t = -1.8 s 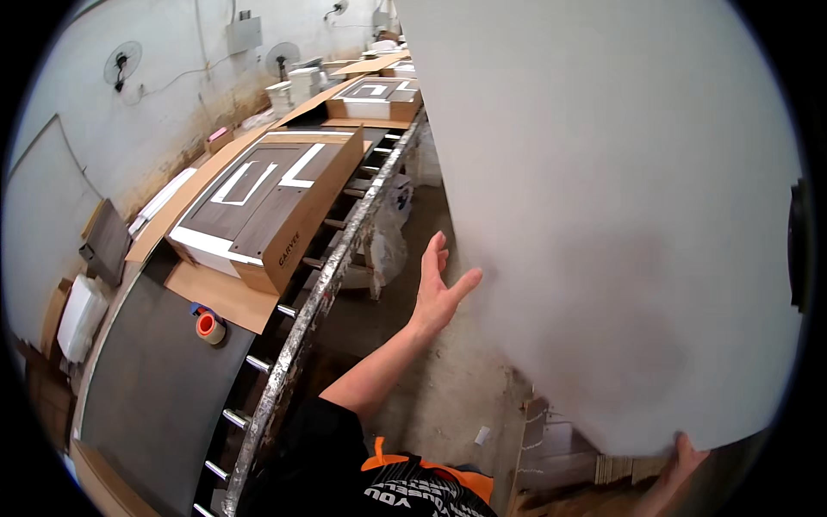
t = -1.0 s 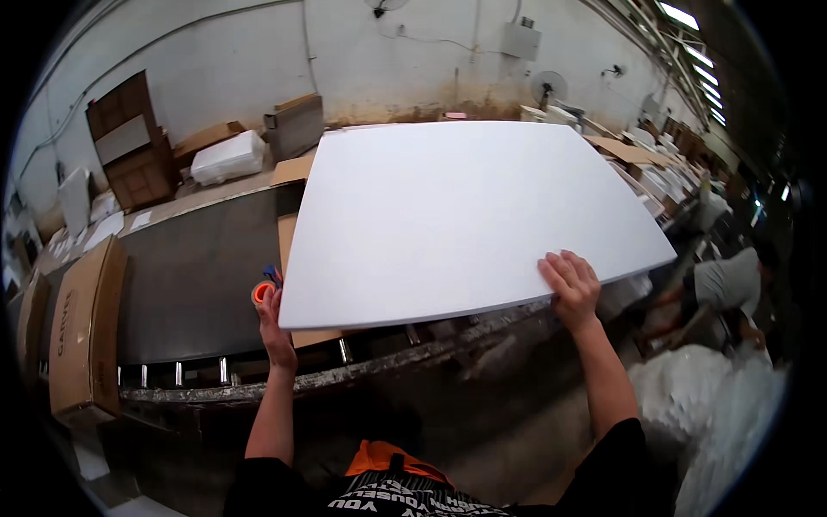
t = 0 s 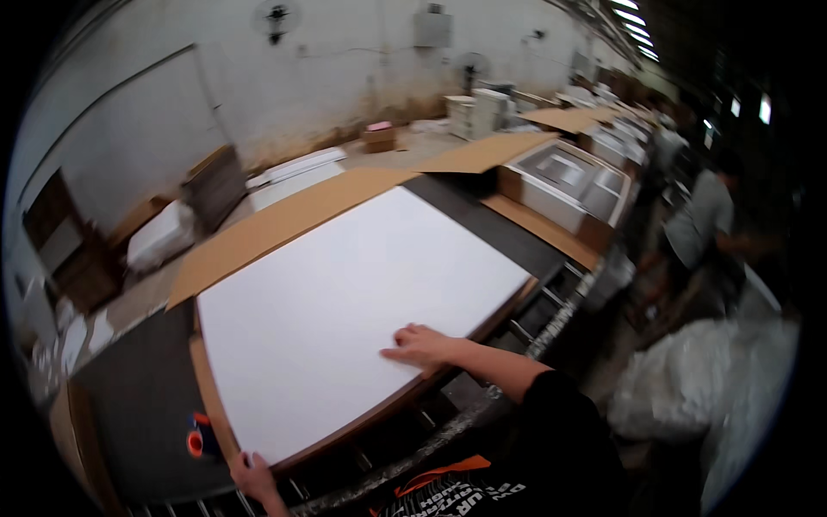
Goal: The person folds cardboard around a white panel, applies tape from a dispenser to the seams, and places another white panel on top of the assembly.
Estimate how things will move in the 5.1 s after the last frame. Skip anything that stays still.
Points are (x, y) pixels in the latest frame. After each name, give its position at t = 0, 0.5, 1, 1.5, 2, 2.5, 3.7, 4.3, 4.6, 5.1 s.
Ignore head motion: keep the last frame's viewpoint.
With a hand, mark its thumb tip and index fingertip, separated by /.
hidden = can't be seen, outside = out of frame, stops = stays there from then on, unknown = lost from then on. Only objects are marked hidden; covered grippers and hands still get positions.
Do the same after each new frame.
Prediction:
white foam panel: (349, 310) (363, 301) (337, 311) (312, 323) (310, 333) (338, 297) (330, 303) (324, 305) (304, 313) (293, 322)
GARVEE cardboard box: (342, 304) (342, 304) (342, 304) (342, 304) (342, 304) (342, 304) (342, 304) (318, 299) (303, 310) (290, 319)
orange and blue tape dispenser: (200, 439) (200, 439) (200, 439) (200, 439) (166, 433) (387, 346) (515, 260) stops
left hand: (254, 459)/(240, 454) (242, 453)/(224, 449) (241, 457)/(222, 455) (207, 468)/(181, 452) (184, 446)/(171, 444) (387, 390)/(376, 375) (403, 424)/(379, 379) (369, 424)/(333, 383) (375, 413)/(330, 365) (375, 394)/(346, 358)
right hand: (423, 375)/(384, 353) (390, 396)/(370, 366) (388, 399)/(379, 380) (393, 398)/(376, 374) (373, 403)/(360, 378) (379, 375)/(392, 342) (395, 253)/(402, 236) (484, 347)/(454, 313) (450, 344)/(424, 319) (397, 403)/(370, 370)

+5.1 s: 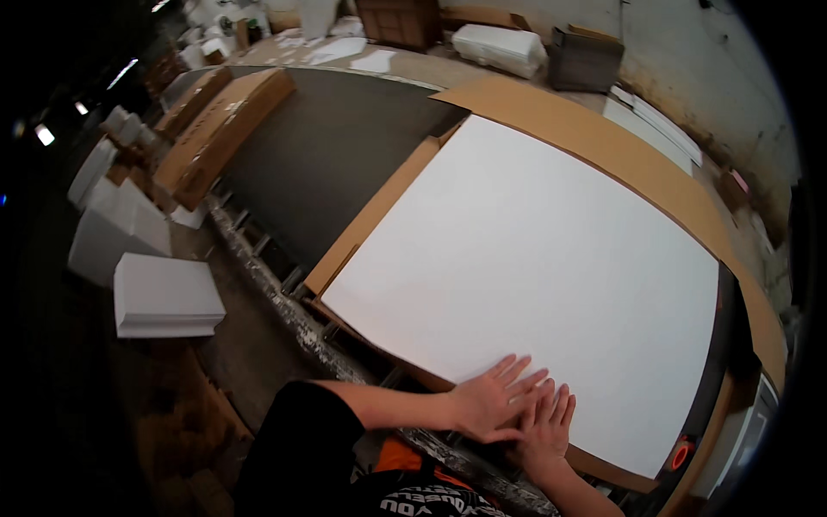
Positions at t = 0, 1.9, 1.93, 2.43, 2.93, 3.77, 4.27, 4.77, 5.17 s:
white foam panel: (543, 271) (561, 303) (561, 303) (561, 303) (561, 303) (561, 303) (561, 303) (561, 303) hidden
GARVEE cardboard box: (543, 265) (599, 220) (606, 207) (607, 196) (587, 210) (592, 195) (612, 192) (565, 303) (595, 338)
left hand: (514, 436)/(544, 387) (378, 146)/(382, 137) (363, 143)/(368, 136) (389, 77)/(386, 79) (429, 108)/(431, 105) (432, 120)/(427, 116) (343, 158)/(353, 162) unknown
right hand: (511, 434)/(538, 395) (486, 452)/(496, 424) (488, 448)/(496, 420) (488, 465)/(509, 441) (504, 464)/(517, 441) (493, 469)/(515, 445) (478, 444)/(502, 417) (466, 441)/(469, 419) (543, 471)/(548, 455)

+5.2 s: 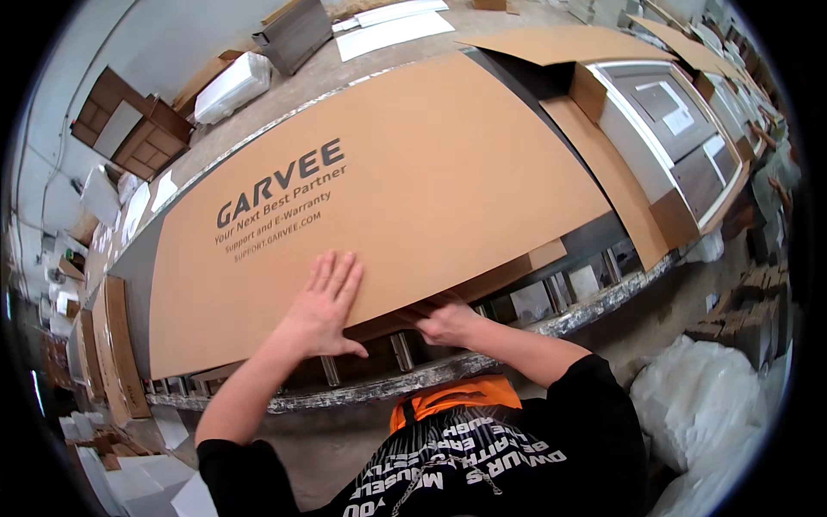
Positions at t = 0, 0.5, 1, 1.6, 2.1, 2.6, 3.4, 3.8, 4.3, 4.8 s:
GARVEE cardboard box: (368, 213) (388, 208) (398, 204) (384, 203) (338, 228) (344, 224) (303, 252) (292, 252) (281, 260) (254, 277)
orange and blue tape dispenser: (551, 202) (551, 202) (551, 202) (557, 191) (515, 235) (475, 324) (379, 364) (302, 336) (279, 372) (260, 402)
left hand: (362, 349)/(355, 270) (387, 338)/(394, 280) (415, 331)/(429, 281) (407, 326)/(428, 283) (405, 322)/(430, 286) (403, 319)/(428, 288) (292, 351)/(294, 317) (296, 352)/(297, 325) (298, 349)/(300, 325) (231, 364)/(214, 333)
right hand: (420, 325)/(399, 311) (481, 303)/(479, 292) (472, 270)/(475, 261) (551, 214)/(557, 200) (532, 248)/(539, 204) (475, 345)/(485, 328) (412, 366)/(420, 330) (302, 325)/(314, 314) (343, 378)/(355, 362) (286, 403)/(286, 376)

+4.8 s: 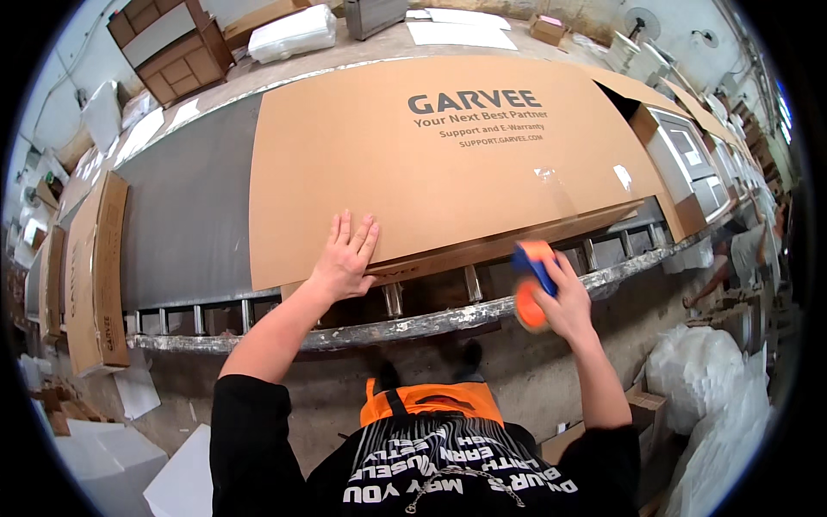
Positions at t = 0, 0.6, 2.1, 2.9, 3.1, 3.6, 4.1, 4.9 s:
GARVEE cardboard box: (439, 174) (435, 178) (445, 169) (451, 157) (451, 157) (434, 154) (453, 158) (496, 156)
orange and blue tape dispenser: (535, 282) (416, 308) (484, 320) (536, 284) (512, 285) (515, 244) (484, 249) (628, 218)
left hand: (371, 280)/(375, 227) (375, 277)/(374, 221) (394, 280)/(390, 217) (506, 256)/(517, 260) (475, 258)/(483, 264) (275, 272)/(272, 279) (307, 254)/(275, 257) (573, 225)/(565, 183)
right hand: (537, 292)/(542, 258) (406, 323)/(415, 308) (485, 332)/(484, 308) (567, 297)/(563, 277) (550, 299)/(537, 285) (552, 255)/(519, 247) (520, 265)/(493, 248) (645, 228)/(637, 219)

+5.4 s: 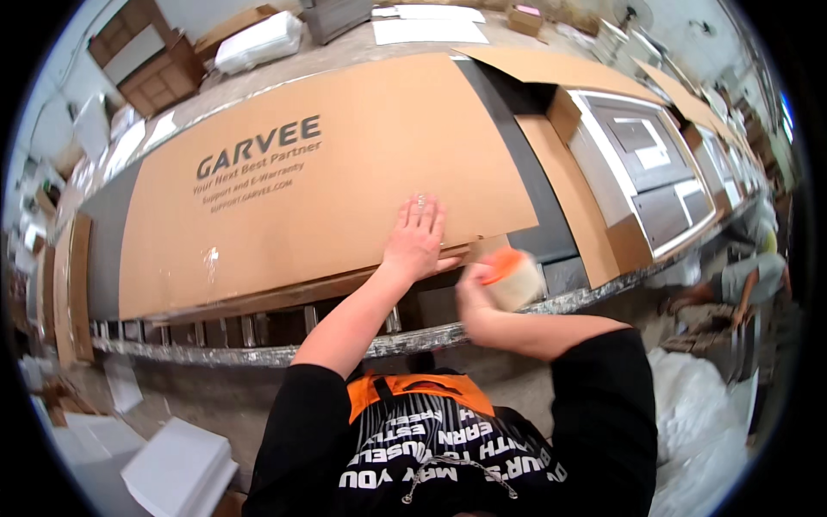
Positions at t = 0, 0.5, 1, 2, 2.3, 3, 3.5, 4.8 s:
GARVEE cardboard box: (323, 187) (282, 203) (276, 211) (315, 193) (299, 203) (298, 212) (293, 278) (249, 282)
orange and blue tape dispenser: (507, 278) (427, 206) (446, 201) (269, 205) (248, 204) stops
left hand: (454, 257)/(437, 206) (308, 293)/(286, 240) (184, 326)/(156, 285) (256, 260)/(240, 237) (263, 269)/(235, 252) (247, 272)/(222, 254) (220, 370)/(192, 342) (273, 421)/(257, 374)
right hand: (498, 284)/(489, 270) (422, 212)/(419, 191) (498, 225)/(502, 228) (258, 235)/(284, 197) (380, 132)/(394, 120) (427, 102)/(442, 100) (436, 239)/(444, 240) (399, 378)/(406, 361)

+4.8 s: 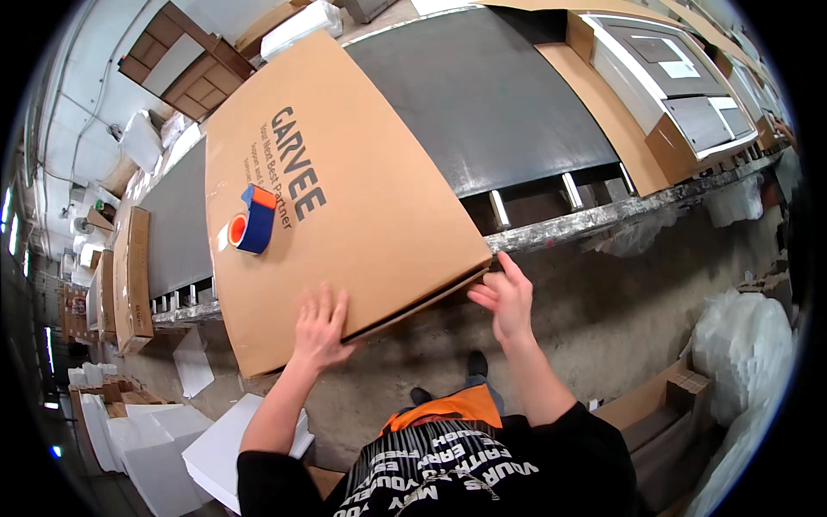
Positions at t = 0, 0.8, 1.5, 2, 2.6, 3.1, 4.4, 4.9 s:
GARVEE cardboard box: (329, 213) (290, 213) (286, 210) (291, 188) (296, 206) (266, 230) (294, 205) (293, 206)
orange and blue tape dispenser: (252, 221) (280, 216) (373, 205) (419, 250) (466, 324) (296, 378) (450, 354) (449, 305)
left hand: (355, 354)/(340, 299) (430, 309)/(412, 255) (404, 301)/(394, 252) (392, 286)/(377, 240) (400, 260)/(389, 223) (268, 341)/(251, 307) (364, 298)/(377, 280) (363, 262)/(345, 215)
right hand: (489, 274)/(494, 258) (310, 236)/(299, 227) (379, 212)/(378, 184) (418, 247)/(427, 239) (434, 327)/(441, 314) (304, 374)/(307, 349) (461, 352)/(478, 324) (455, 309)/(444, 284)

